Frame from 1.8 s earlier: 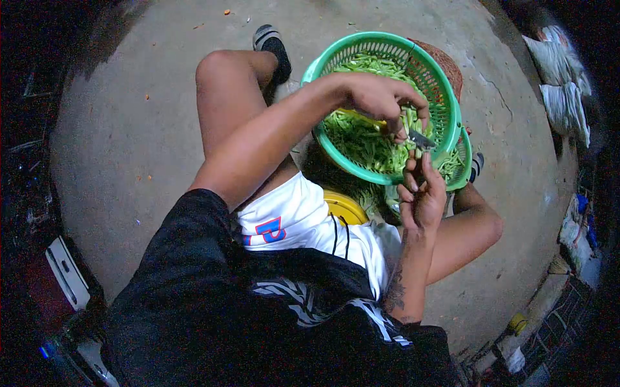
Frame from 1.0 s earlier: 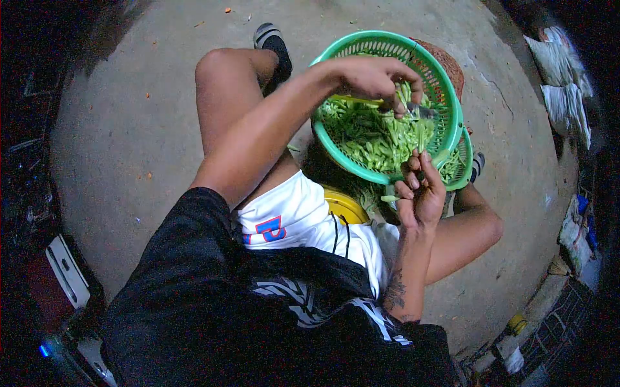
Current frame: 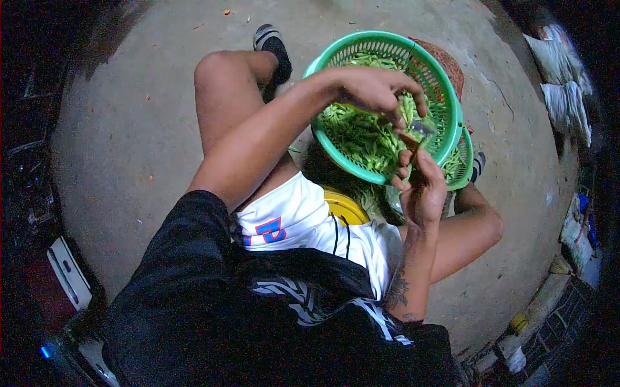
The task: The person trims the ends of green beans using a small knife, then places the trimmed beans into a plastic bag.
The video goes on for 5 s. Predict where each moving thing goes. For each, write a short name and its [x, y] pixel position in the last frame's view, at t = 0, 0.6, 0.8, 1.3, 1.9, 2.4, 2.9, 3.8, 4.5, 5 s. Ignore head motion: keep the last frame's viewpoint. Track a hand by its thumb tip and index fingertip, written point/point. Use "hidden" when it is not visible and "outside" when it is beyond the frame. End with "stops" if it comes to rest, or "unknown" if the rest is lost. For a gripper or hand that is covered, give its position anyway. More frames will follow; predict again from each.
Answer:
small knife with yellow handle: [395, 118] [392, 106] [395, 124] [392, 117] [391, 130] [391, 100] [394, 129] [393, 120] [393, 102] [396, 117]
first handful of green beans: [415, 150] [416, 158] [416, 161] [419, 155] [421, 157] [419, 150] [420, 150] [423, 145] stops
left hand: [400, 128]/[420, 117] [396, 117]/[412, 106] [398, 131]/[420, 118] [397, 130]/[418, 118] [398, 143]/[420, 131] [397, 117]/[414, 104] [398, 140]/[419, 129] [402, 136]/[421, 124] [396, 113]/[418, 103] [399, 128]/[421, 114]
right hand: [425, 152]/[409, 141] [423, 166]/[417, 156] [421, 166]/[416, 154] [426, 166]/[420, 155] [426, 162]/[420, 152] [426, 159]/[419, 151] [427, 161]/[420, 152] [426, 162]/[420, 156] [430, 161]/[426, 155] [430, 154]/[427, 150]

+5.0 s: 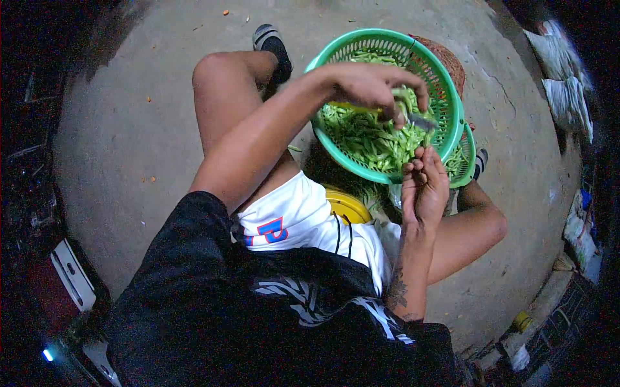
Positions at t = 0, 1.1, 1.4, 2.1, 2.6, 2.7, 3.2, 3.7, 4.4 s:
small knife with yellow handle: [395, 115] [399, 139] [439, 118] [423, 68] [430, 75] [421, 75] [408, 89] [416, 91] [429, 116]
second handful of green beans: hidden hidden hidden hidden hidden hidden [434, 171] [479, 157] [436, 147]
left hand: [398, 126]/[421, 111] [418, 116]/[427, 98] [416, 127]/[430, 105] [417, 72]/[417, 63] [429, 81]/[430, 69] [419, 83]/[421, 70] [405, 91]/[402, 86] [418, 100]/[416, 95] [434, 124]/[440, 113]
right hand: [431, 152]/[427, 148] [441, 137]/[433, 144] [469, 135]/[457, 134] [436, 138]/[440, 140] [418, 129]/[418, 132] [420, 137]/[420, 140] [445, 152]/[439, 154] [484, 160]/[478, 157] [448, 151]/[434, 147]

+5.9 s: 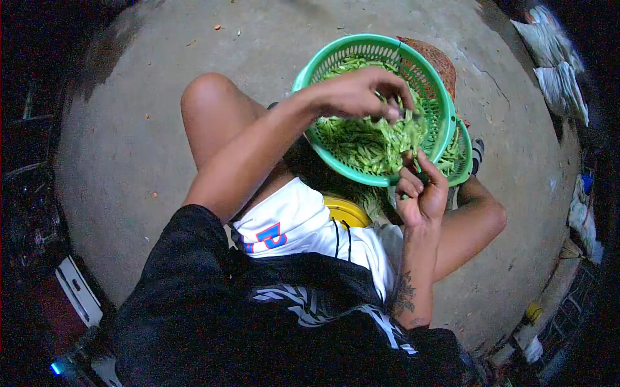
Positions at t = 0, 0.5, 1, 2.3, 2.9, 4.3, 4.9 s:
small knife with yellow handle: [395, 113] [393, 112] [400, 143] [400, 117] [396, 108] [402, 127] [398, 111]
left hand: [399, 121]/[410, 110] [391, 120]/[404, 108] [396, 145]/[411, 133] [396, 124]/[408, 111] [400, 118]/[410, 108] [394, 131]/[415, 120] [389, 116]/[410, 100]
right hand: [422, 156]/[417, 147] [422, 155]/[417, 145] [420, 151]/[417, 144] [421, 161]/[406, 151] [421, 167]/[411, 160] [420, 156]/[408, 147] [421, 161]/[413, 154]

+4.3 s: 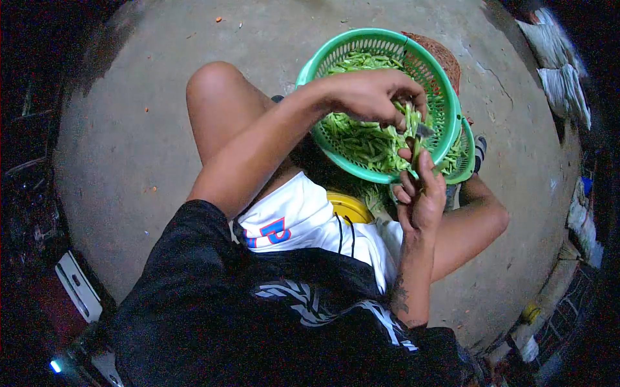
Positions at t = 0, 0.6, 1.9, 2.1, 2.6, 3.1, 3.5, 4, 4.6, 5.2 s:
small knife with yellow handle: [409, 125] [406, 109] [403, 106] [408, 132] [406, 132] [406, 123] [408, 141] [404, 121] [406, 122] [404, 109]
left hand: [401, 129]/[422, 118] [397, 114]/[418, 98] [397, 116]/[417, 104] [401, 128]/[423, 116] [399, 134]/[418, 116] [397, 121]/[419, 106] [393, 142]/[421, 130] [394, 122]/[413, 110] [397, 120]/[416, 104] [395, 112]/[411, 100]
right hand: [426, 154]/[414, 145] [427, 160]/[419, 152] [427, 152]/[420, 143] [426, 149]/[419, 144] [421, 151]/[418, 147] [422, 151]/[419, 146] [422, 149]/[418, 145] [410, 149]/[401, 141] [417, 162]/[405, 155] [422, 166]/[411, 158]

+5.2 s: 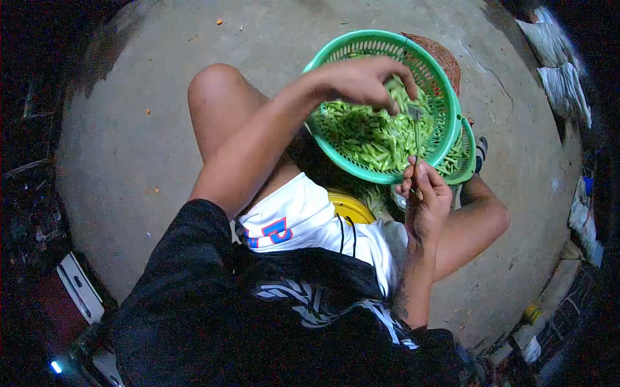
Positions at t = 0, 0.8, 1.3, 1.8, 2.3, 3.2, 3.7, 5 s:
small knife with yellow handle: [403, 109] [407, 135] [405, 123] [407, 133] [408, 145] [403, 118] [408, 109] [430, 97]
left hand: [394, 113]/[410, 100] [396, 137]/[415, 124] [394, 124]/[412, 117] [397, 137]/[414, 122] [397, 144]/[418, 133] [392, 123]/[413, 112] [390, 113]/[415, 102] [423, 99]/[432, 92]
right hand: [422, 165]/[411, 158] [419, 161]/[408, 153] [421, 161]/[410, 153] [424, 160]/[411, 156] [422, 157]/[412, 149] [423, 152]/[414, 147] [410, 150]/[407, 138] [429, 137]/[440, 128]

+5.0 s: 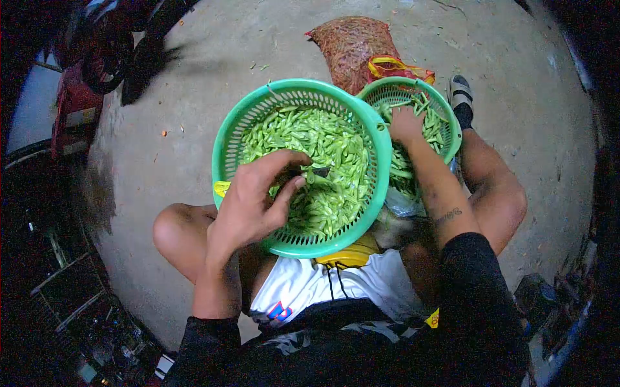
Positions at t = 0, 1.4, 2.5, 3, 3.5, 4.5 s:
small knife with yellow handle: [304, 170] [291, 195] [284, 209] [246, 188] [272, 205] [289, 187]
third handful of green beans: hidden [430, 124] [353, 219] [347, 216] [355, 252] [376, 263]
left hand: [297, 181]/[302, 163] [286, 206]/[290, 187] [283, 218]/[286, 195] [248, 199]/[246, 177] [271, 214]/[273, 188] [290, 199]/[295, 179]
right hand: [392, 129]/[399, 110] [425, 112]/[421, 115] [337, 213]/[336, 201] [347, 205]/[337, 197] [354, 235]/[343, 236] [372, 250]/[364, 250]

